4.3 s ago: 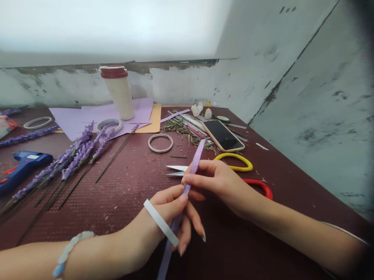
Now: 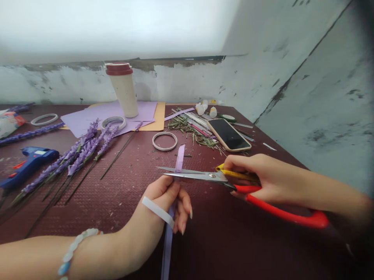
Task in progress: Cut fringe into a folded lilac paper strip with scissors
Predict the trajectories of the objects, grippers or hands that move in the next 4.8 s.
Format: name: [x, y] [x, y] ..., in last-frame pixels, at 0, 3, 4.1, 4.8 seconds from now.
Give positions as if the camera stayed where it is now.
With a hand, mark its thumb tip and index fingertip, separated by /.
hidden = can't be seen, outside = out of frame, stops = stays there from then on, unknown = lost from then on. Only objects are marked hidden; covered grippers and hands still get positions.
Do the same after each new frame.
left hand: [200, 179]/[187, 203] [198, 175]/[190, 205] [194, 178]/[188, 200] [197, 177]/[182, 191]
right hand: [230, 192]/[233, 184] [232, 223]/[226, 185] [231, 216]/[233, 186] [230, 215]/[232, 185]

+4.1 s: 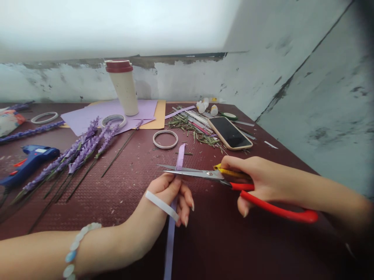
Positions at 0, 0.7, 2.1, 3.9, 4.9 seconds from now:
left hand: [194, 176]/[187, 197] [197, 174]/[182, 189] [195, 169]/[185, 185] [193, 167]/[186, 196] [199, 171]/[183, 190]

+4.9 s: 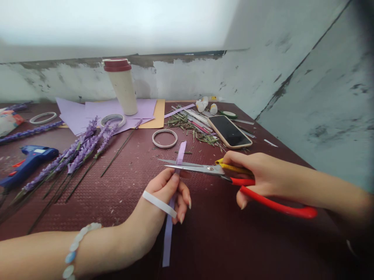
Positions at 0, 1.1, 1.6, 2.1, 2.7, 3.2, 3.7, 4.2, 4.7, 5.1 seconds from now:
folded lilac paper strip: [173, 198] [172, 194] [171, 193] [173, 194] [172, 190] stops
left hand: [198, 170]/[183, 188] [194, 166]/[184, 189] [192, 168]/[184, 188] [197, 169]/[184, 186] [195, 171]/[181, 183] [189, 168]/[180, 184] [187, 169]/[178, 183] [188, 172]/[178, 183] [187, 169]/[181, 187] [185, 170]/[183, 191]
right hand: [227, 205]/[229, 176] [235, 210]/[226, 178] [226, 213]/[230, 180] [224, 203]/[229, 176] [227, 205]/[225, 174] [227, 208]/[228, 177] [226, 208]/[227, 178] [224, 202]/[229, 176] [229, 210]/[226, 178] [232, 210]/[227, 178]

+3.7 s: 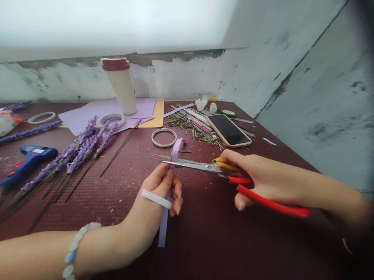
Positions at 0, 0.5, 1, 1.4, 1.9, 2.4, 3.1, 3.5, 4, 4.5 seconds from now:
left hand: [184, 168]/[176, 182] [185, 171]/[175, 182] [184, 168]/[179, 186] [182, 169]/[181, 190] [182, 170]/[180, 188] [185, 169]/[181, 191] [185, 168]/[184, 189] [187, 170]/[185, 186] [183, 168]/[182, 188] [187, 168]/[186, 187]
right hand: [223, 206]/[224, 177] [221, 201]/[227, 175] [227, 208]/[224, 177] [229, 209]/[225, 177] [225, 207]/[228, 177] [237, 213]/[222, 174] [222, 215]/[222, 176] [220, 199]/[226, 177] [228, 212]/[224, 176] [221, 218]/[220, 177]

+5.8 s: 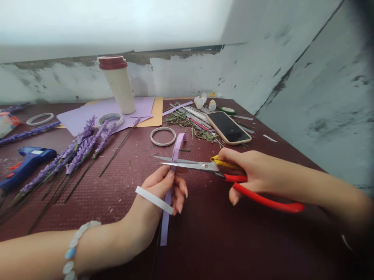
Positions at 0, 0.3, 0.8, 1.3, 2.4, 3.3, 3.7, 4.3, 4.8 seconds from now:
left hand: [188, 170]/[185, 188] [183, 170]/[182, 192] [184, 170]/[181, 192] [182, 167]/[179, 188] [183, 165]/[177, 185] [185, 164]/[180, 189] [184, 166]/[185, 188] [185, 165]/[183, 190] [190, 161]/[187, 189]
right hand: [222, 203]/[225, 174] [221, 202]/[225, 175] [226, 209]/[224, 174] [226, 211]/[222, 176] [222, 208]/[220, 175] [216, 208]/[224, 176] [217, 202]/[225, 175] [224, 212]/[223, 177] [218, 213]/[226, 180]

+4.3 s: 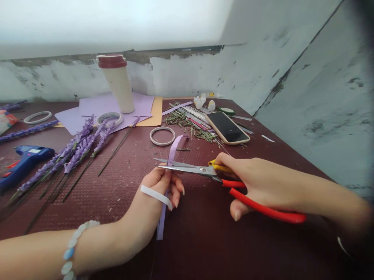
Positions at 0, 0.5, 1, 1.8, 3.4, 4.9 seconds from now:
scissors with red and yellow handles: [221, 174] [220, 175] [222, 174] [223, 172] hidden [238, 165]
left hand: [184, 167]/[181, 191] [189, 163]/[185, 191] [187, 169]/[185, 192] [194, 172]/[183, 189] [184, 169]/[182, 185] [183, 167]/[177, 174]
right hand: [221, 213]/[221, 179] [216, 215]/[224, 181] [220, 204]/[224, 178] [223, 203]/[225, 177] unknown

